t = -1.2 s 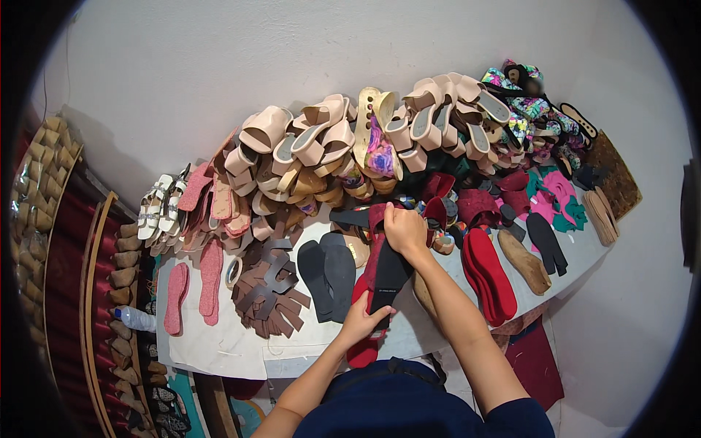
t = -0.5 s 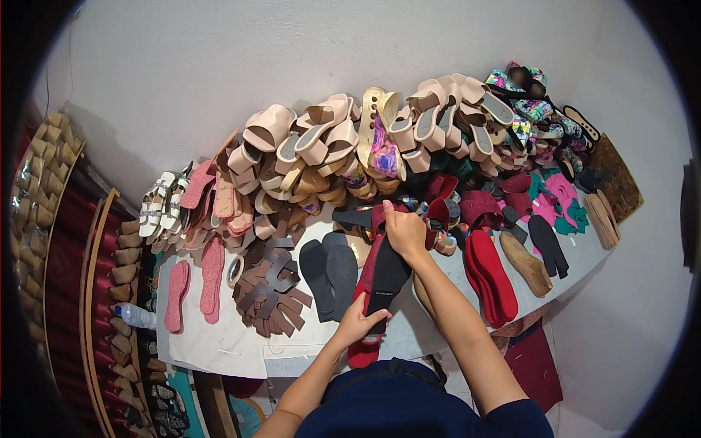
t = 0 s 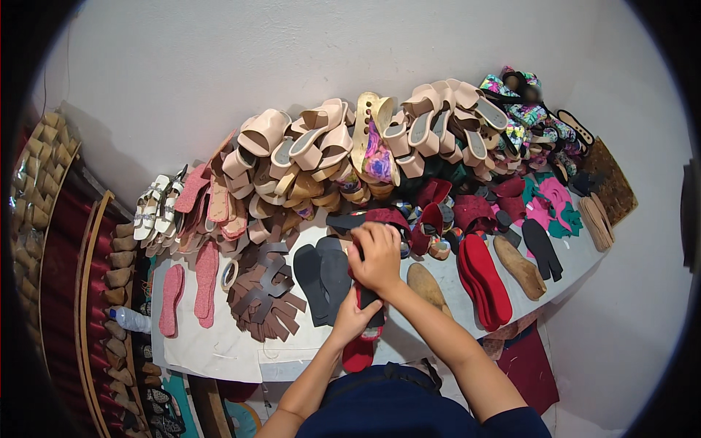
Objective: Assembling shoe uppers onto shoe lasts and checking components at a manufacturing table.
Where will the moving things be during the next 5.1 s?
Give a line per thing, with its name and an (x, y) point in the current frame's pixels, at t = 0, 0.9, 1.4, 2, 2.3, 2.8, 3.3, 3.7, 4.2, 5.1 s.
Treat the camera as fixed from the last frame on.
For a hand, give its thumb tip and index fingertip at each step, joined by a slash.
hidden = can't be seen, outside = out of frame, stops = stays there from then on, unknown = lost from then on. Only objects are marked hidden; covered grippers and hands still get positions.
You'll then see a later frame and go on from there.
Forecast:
red slide sandal with black outsole: (368, 290) (380, 269) (378, 270) (377, 280) (378, 281) (380, 284) (382, 286) (386, 288) (390, 277) (383, 274)
multicolored block heel: (439, 249) (439, 249) (439, 249) (439, 249) (439, 249) (439, 249) (439, 249) (439, 249) (439, 250) (432, 271)
left hand: (380, 302)/(373, 286) (382, 311)/(375, 293) (381, 319)/(377, 294) (386, 319)/(387, 313) (386, 323)/(386, 318) (383, 320)/(386, 316) (369, 313)/(383, 307) (376, 318)/(384, 306) (373, 300)/(395, 292) (364, 293)/(395, 285)
right hand: (350, 247)/(358, 231) (370, 203)/(378, 227) (375, 206)/(381, 228) (367, 217)/(376, 237) (373, 214)/(376, 238) (371, 217)/(381, 239) (382, 220)/(389, 243) (406, 216)/(396, 236) (447, 242)/(450, 234) (431, 283)/(438, 256)

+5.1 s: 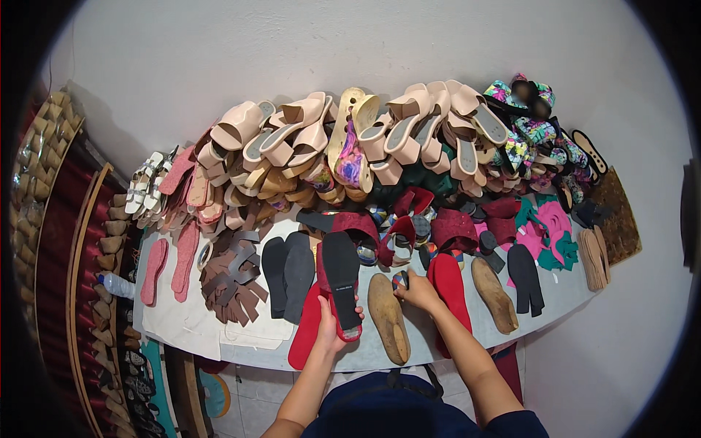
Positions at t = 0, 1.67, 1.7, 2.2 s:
red slide sandal with black outsole: (341, 279) (292, 273) (292, 273) (316, 262)
multicolored block heel: (401, 281) (318, 308) (321, 309) hidden
left hand: (319, 295)/(352, 292) (283, 292)/(298, 279) (284, 293)/(298, 278) (301, 320)/(308, 285)
right hand: (396, 294)/(411, 266) (308, 326)/(327, 297) (308, 326)/(328, 296) (327, 314)/(330, 296)

